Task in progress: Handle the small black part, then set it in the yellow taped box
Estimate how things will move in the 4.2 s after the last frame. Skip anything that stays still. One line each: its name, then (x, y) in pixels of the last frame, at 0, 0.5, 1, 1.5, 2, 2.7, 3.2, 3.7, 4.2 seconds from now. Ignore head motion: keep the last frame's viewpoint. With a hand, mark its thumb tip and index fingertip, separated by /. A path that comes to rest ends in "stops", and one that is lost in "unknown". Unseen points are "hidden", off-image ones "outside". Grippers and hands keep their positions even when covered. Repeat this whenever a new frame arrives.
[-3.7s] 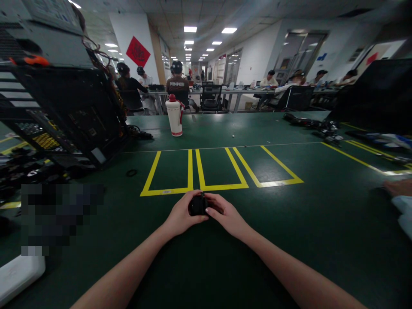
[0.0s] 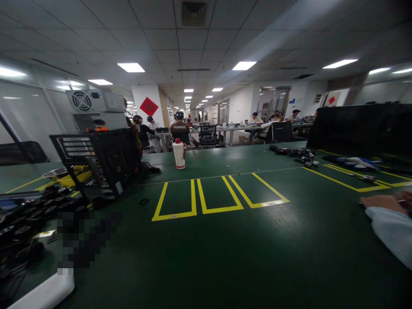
small black plastic part: hidden hidden (152, 273) (199, 223) (198, 226) stops

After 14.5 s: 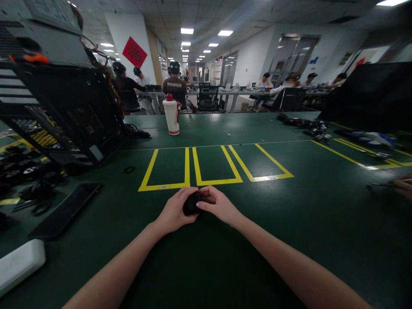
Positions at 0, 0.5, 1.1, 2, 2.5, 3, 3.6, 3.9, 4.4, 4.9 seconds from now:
right hand: (200, 204)/(198, 194) (200, 202)/(198, 195) (199, 204)/(198, 192) (199, 207)/(198, 197) (200, 212)/(200, 196) (199, 207)/(199, 193) stops

